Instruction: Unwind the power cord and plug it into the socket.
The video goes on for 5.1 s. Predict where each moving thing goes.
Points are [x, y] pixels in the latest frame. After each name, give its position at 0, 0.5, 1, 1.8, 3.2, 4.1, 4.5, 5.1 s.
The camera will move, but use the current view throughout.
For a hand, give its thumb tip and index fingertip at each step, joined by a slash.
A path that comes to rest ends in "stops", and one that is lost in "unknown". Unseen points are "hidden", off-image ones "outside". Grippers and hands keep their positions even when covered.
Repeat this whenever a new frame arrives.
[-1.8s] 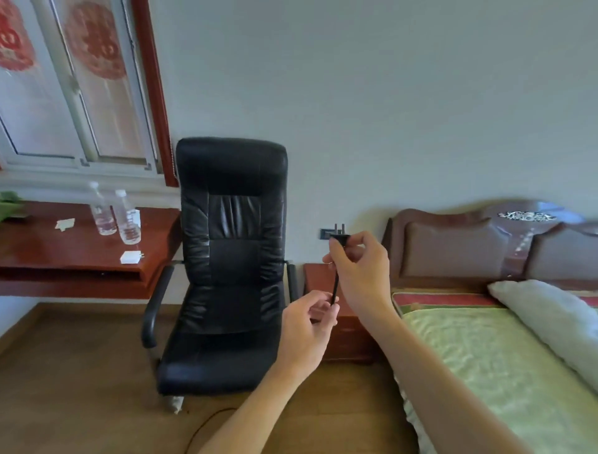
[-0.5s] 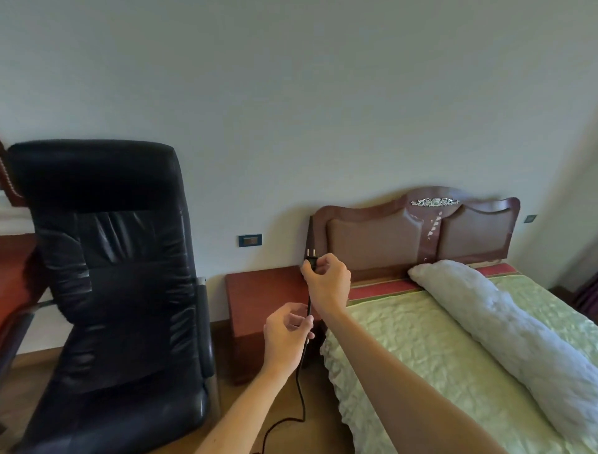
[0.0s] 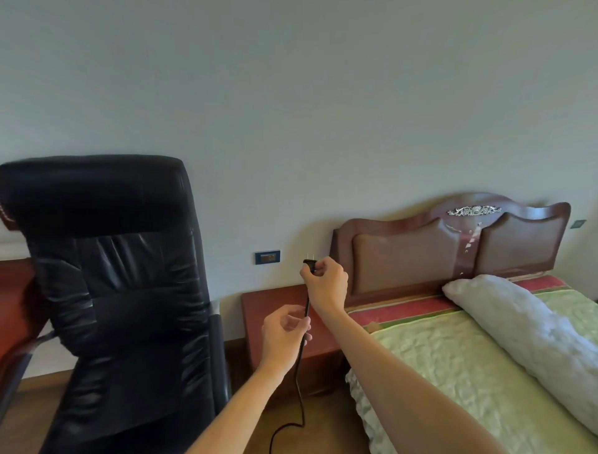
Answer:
black power cord with plug: [306, 314] [285, 274] [279, 275] [274, 277] [274, 276] outside stops
left hand: [309, 318]/[307, 311] [287, 278]/[286, 274] [280, 273]/[280, 271] [275, 278]/[274, 275] [275, 277]/[274, 273] [250, 302]/[242, 292] [236, 337]/[224, 322] [200, 399]/[175, 378]
right hand: [305, 267]/[312, 275] [280, 247]/[285, 251] [277, 254]/[280, 257] [271, 260]/[274, 263] [271, 257]/[275, 259] [279, 293]/[280, 285] [279, 315]/[279, 302] [268, 351]/[259, 330]

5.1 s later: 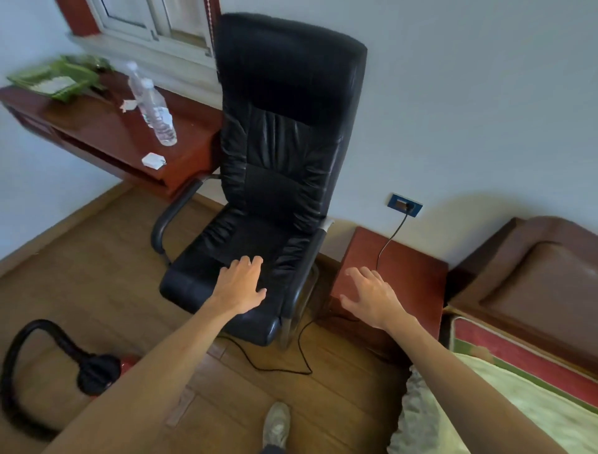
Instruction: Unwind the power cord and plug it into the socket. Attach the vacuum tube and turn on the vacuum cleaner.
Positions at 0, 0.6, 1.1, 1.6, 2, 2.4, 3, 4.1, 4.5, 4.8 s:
left hand: [267, 287]/[259, 258] [126, 424]/[102, 390] outside outside outside outside outside outside outside outside
right hand: [340, 293]/[346, 269] [242, 355]/[243, 318] outside/[52, 441] outside outside outside outside outside outside outside

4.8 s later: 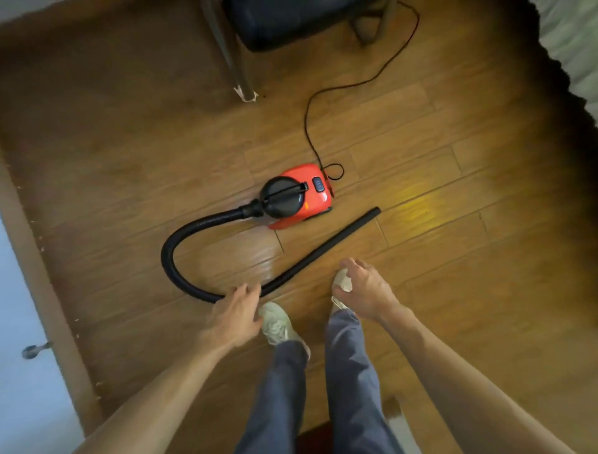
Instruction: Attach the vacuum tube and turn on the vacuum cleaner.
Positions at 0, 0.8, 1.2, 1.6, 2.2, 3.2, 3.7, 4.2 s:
black vacuum tube with hose: [308, 259] [308, 259] [328, 254] [347, 264] [296, 197] [199, 285] [226, 276] [241, 263]
left hand: [264, 311]/[260, 287] [289, 283]/[284, 271] [293, 289]/[291, 276] [293, 302]/[293, 294] [272, 284]/[268, 283] [250, 265]/[253, 263] [285, 248]/[284, 244] [283, 232]/[286, 232]
right hand: [332, 291]/[341, 268] [310, 253]/[320, 264] [309, 254]/[318, 261] [320, 266]/[324, 271] [258, 252]/[268, 237] [219, 284]/[204, 277] [252, 263]/[243, 257] [303, 150]/[299, 140]

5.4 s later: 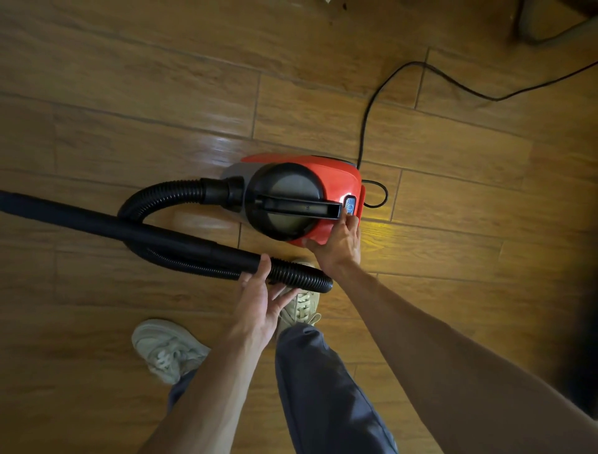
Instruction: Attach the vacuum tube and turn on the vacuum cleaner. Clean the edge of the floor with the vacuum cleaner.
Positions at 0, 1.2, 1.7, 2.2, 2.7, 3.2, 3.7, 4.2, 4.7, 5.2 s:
black vacuum tube with hose: [159, 241] [22, 240] outside outside outside outside outside outside outside outside
left hand: [272, 258]/[269, 256] [129, 322]/[120, 325] outside outside outside outside outside outside outside outside
right hand: [304, 239]/[342, 207] [44, 271]/[63, 246] outside outside outside outside outside outside outside outside

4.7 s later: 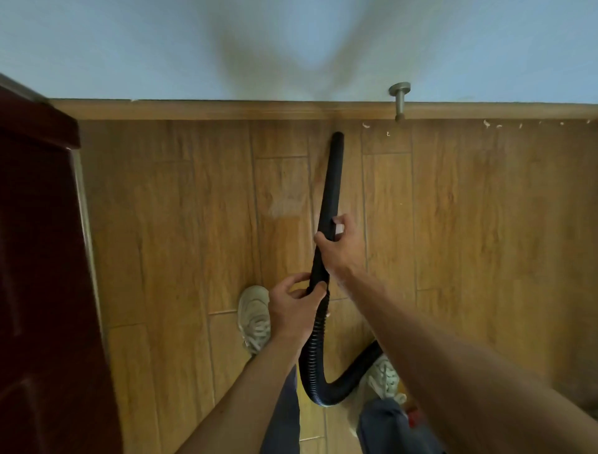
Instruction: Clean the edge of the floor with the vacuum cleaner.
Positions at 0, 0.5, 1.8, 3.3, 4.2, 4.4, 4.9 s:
black vacuum tube with hose: [328, 215] [347, 211] [395, 265] [521, 182] [573, 162] [587, 161] outside
left hand: [326, 281]/[319, 275] [343, 276]/[335, 268] [375, 339]/[372, 322] [515, 234]/[507, 221] [562, 206]/[556, 194] [571, 204]/[574, 191] [588, 205]/[588, 193]
right hand: [318, 231]/[330, 222] [335, 226]/[350, 219] [376, 281]/[388, 277] [494, 193]/[504, 193] [547, 173]/[554, 175] [558, 172]/[565, 175] [580, 176]/[590, 180]

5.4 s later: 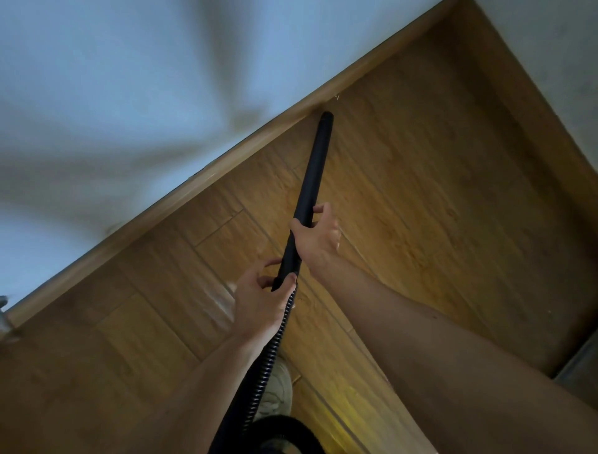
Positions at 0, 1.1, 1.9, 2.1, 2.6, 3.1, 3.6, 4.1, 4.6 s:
black vacuum tube with hose: [306, 201] [392, 198] [358, 165] [347, 161] [345, 200] [296, 186] [321, 218] [327, 241] [238, 235]
left hand: [296, 271]/[290, 259] [375, 250]/[370, 240] [344, 220]/[336, 214] [333, 224]/[324, 215] [322, 272]/[315, 257] [269, 264]/[263, 251] [285, 301]/[280, 287] [282, 320]/[280, 306] [201, 323]/[201, 307]
right hand: [296, 217]/[312, 212] [380, 205]/[395, 204] [343, 176]/[360, 171] [330, 176]/[346, 169] [325, 216]/[343, 213] [273, 203]/[289, 199] [296, 238]/[311, 234] [301, 257]/[316, 259] [218, 254]/[233, 253]

